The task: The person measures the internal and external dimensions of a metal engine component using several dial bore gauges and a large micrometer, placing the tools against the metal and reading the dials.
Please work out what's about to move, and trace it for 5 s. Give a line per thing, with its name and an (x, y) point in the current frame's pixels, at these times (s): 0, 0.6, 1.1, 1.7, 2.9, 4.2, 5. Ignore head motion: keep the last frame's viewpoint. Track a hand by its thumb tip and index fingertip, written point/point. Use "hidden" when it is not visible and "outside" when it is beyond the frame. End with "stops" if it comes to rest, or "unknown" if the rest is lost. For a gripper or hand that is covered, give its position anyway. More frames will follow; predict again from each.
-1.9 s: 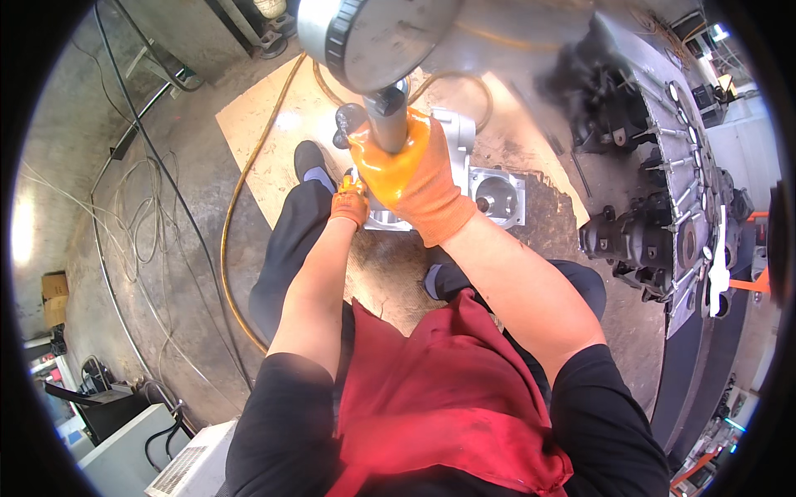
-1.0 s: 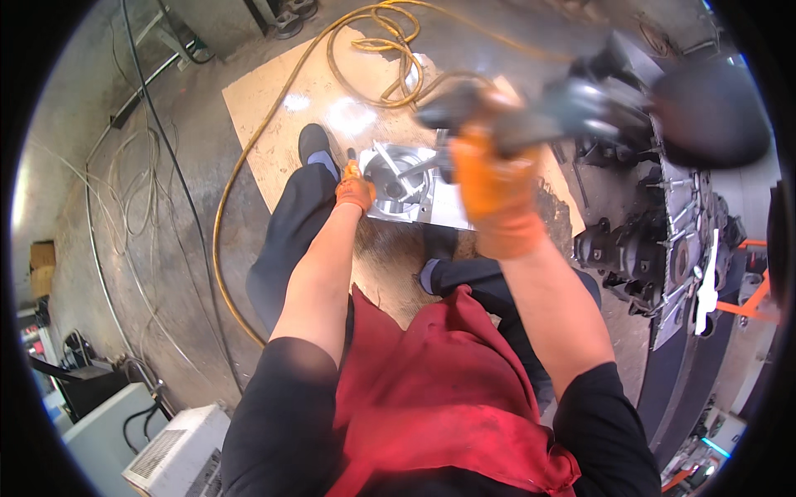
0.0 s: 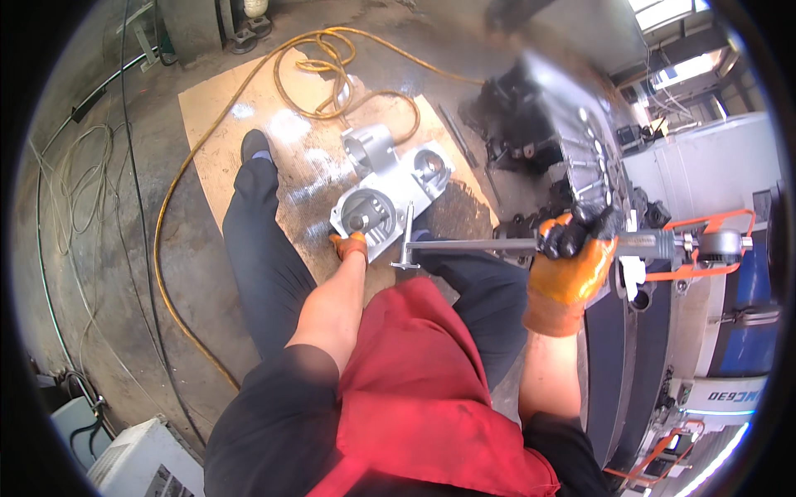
long dial bore gauge: (570, 246) (495, 199) (470, 192) (470, 193) (448, 165) (580, 233) (668, 121)
machined aluminium engine housing: (389, 193) (389, 183) (386, 179) (386, 184) (375, 186) (377, 175) (377, 175)
left hand: (357, 233)/(335, 234) (345, 195)/(338, 181) (355, 208)/(367, 189) (360, 207)/(368, 189) (357, 199)/(364, 194) (428, 221)/(440, 187) (509, 55)/(506, 46)
right hand: (614, 218)/(582, 215) (485, 165)/(467, 169) (443, 153)/(439, 156) (430, 159)/(427, 164) (413, 146)/(417, 147) (601, 214)/(591, 215) (494, 184)/(495, 171)

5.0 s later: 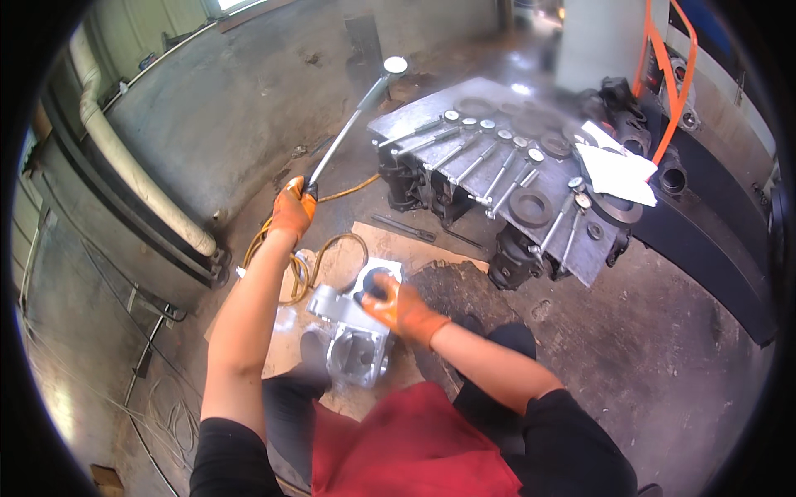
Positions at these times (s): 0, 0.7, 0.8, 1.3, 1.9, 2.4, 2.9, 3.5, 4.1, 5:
long dial bore gauge: (353, 119) (421, 99) (428, 98) (437, 98) (421, 141) (421, 141) (421, 141) hidden hidden hidden
machined aluminium engine housing: (357, 323) (357, 323) (357, 323) (357, 323) (360, 326) (374, 328) (339, 295) (346, 301) (332, 292) (298, 295)
left hand: (311, 190)/(308, 183) (378, 130)/(380, 124) (386, 129)/(389, 122) (400, 131)/(401, 123) (317, 326)/(305, 335) (353, 374)/(356, 373) (317, 295)/(315, 304) (342, 296)/(315, 286) (324, 265)/(320, 252) (265, 291)/(263, 284)
right hand: (361, 301)/(373, 280) (364, 269)/(367, 260) (367, 265)/(369, 256) (372, 262)/(375, 255) (389, 252)/(395, 243) (431, 280)/(430, 269) (398, 276)/(403, 264) (455, 287)/(455, 268) (447, 290)/(455, 283) (440, 295)/(457, 292)

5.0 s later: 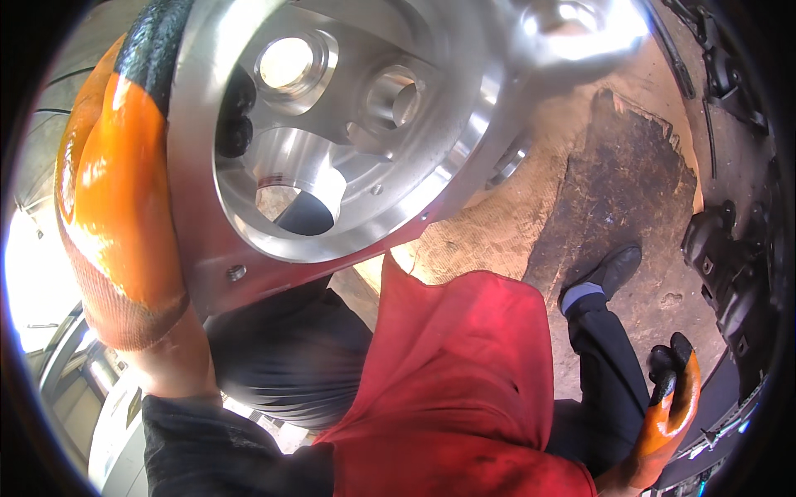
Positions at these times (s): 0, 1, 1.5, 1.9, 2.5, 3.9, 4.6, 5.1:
machined aluminium engine housing: (367, 124) (341, 132) (349, 107) (353, 94) (319, 116) (521, 259) (446, 304) (446, 304)
left hand: (162, 133)/(176, 63) (164, 130)/(172, 72) (153, 121)/(163, 63) (153, 125)/(162, 66) (157, 130)/(167, 70) (421, 344)/(422, 244) (130, 296)/(92, 214) (118, 337)/(85, 252)
right hand: (672, 384)/(683, 343) (668, 367)/(680, 333) (666, 363)/(674, 332) (666, 362)/(674, 332) (666, 362)/(675, 331) (654, 405)/(676, 367) (642, 393)/(664, 363) (634, 385)/(658, 354)

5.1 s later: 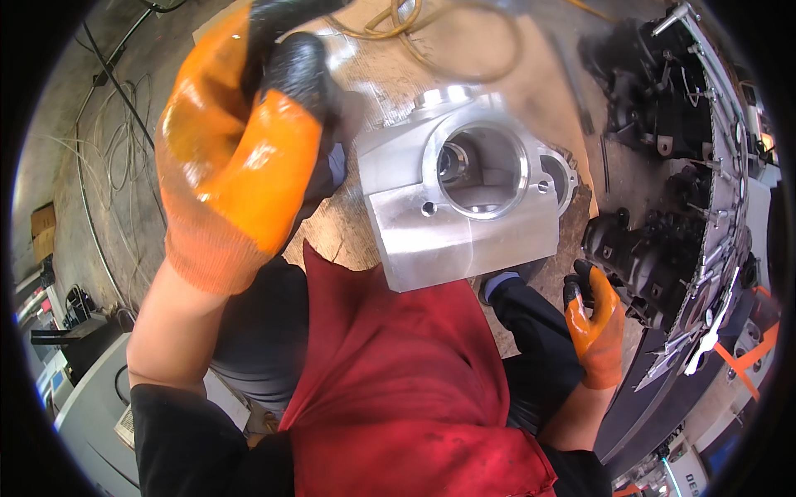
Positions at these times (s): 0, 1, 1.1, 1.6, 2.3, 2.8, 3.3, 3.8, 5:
machined aluminium engine housing: (460, 189) (454, 189) (491, 189) (491, 194) (493, 197) (503, 222) (494, 220) (497, 213) (504, 218)
left hand: (314, 68)/(331, 10) (385, 155)/(391, 103) (393, 155)/(384, 95) (406, 137)/(443, 84) (470, 129)/(479, 88) (515, 169)/(505, 120) (518, 175)/(502, 129) (513, 170)/(504, 117) (508, 176)/(505, 127)
right hand: (576, 292)/(585, 268) (574, 310)/(591, 281) (574, 307)/(595, 282) (548, 287)/(558, 281) (549, 305)/(555, 290) (551, 318)/(563, 300) (547, 315)/(558, 300) (544, 310)/(556, 295) (536, 309)/(548, 292)

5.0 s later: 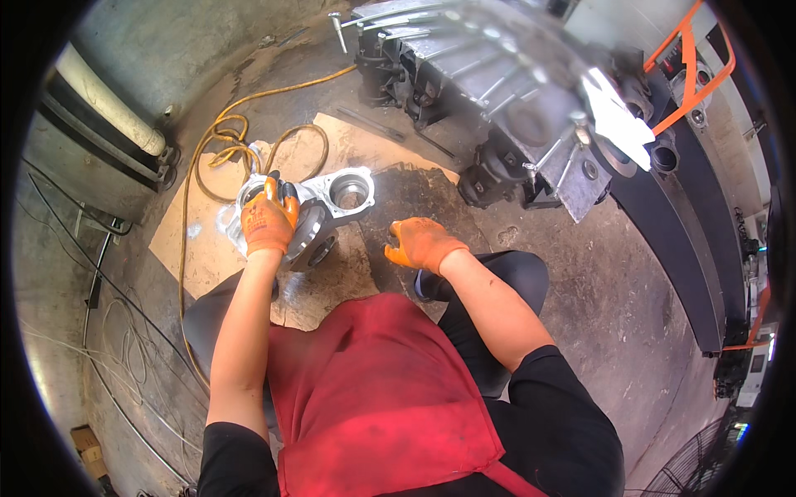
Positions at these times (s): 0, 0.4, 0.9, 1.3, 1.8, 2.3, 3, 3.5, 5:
machined aluminium engine housing: (302, 215) (301, 215) (293, 216) (288, 202) (314, 172) (296, 173) (268, 194) (262, 191) (310, 202)
left hand: (287, 197)/(272, 182) (290, 196)/(272, 177) (289, 219)/(280, 180) (292, 193)/(278, 160) (324, 141)/(308, 119) (298, 189)/(285, 156) (225, 195)/(219, 171) (235, 218)/(230, 188) (291, 227)/(277, 185)
right hand: (387, 248)/(399, 236) (388, 248)/(400, 236) (393, 251)/(404, 240) (391, 252)/(403, 241) (398, 246)/(410, 235) (396, 249)/(400, 227) (383, 246)/(381, 221) (379, 245)/(380, 224) (382, 248)/(393, 235)

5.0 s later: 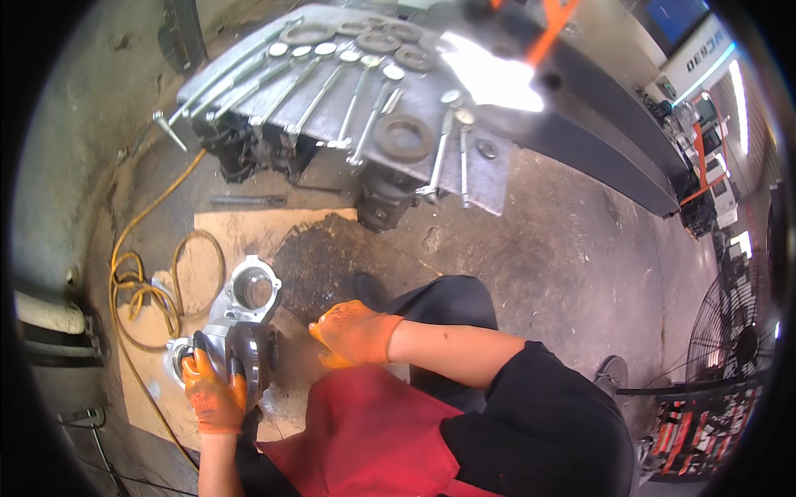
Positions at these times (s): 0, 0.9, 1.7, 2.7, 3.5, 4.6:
machined aluminium engine housing: (234, 342) (233, 345) (233, 344) (233, 341) (222, 361) (222, 361)
white paper sheets: (493, 77) (485, 83) (486, 33) (437, 48) stops
dial caliper gauge with two jaws: hidden hidden (455, 81) (479, 69) (348, 370) (291, 357)
left hand: (234, 372)/(196, 340) (220, 370)/(188, 343) (223, 388)/(187, 361) (232, 375)/(197, 356) (317, 377)/(325, 359) (317, 385)/(315, 366)
right hand: (325, 354)/(327, 332) (494, 95)/(489, 104) (490, 44)/(482, 52) (484, 74)/(482, 87) (381, 374)/(382, 382) (330, 369)/(328, 366)

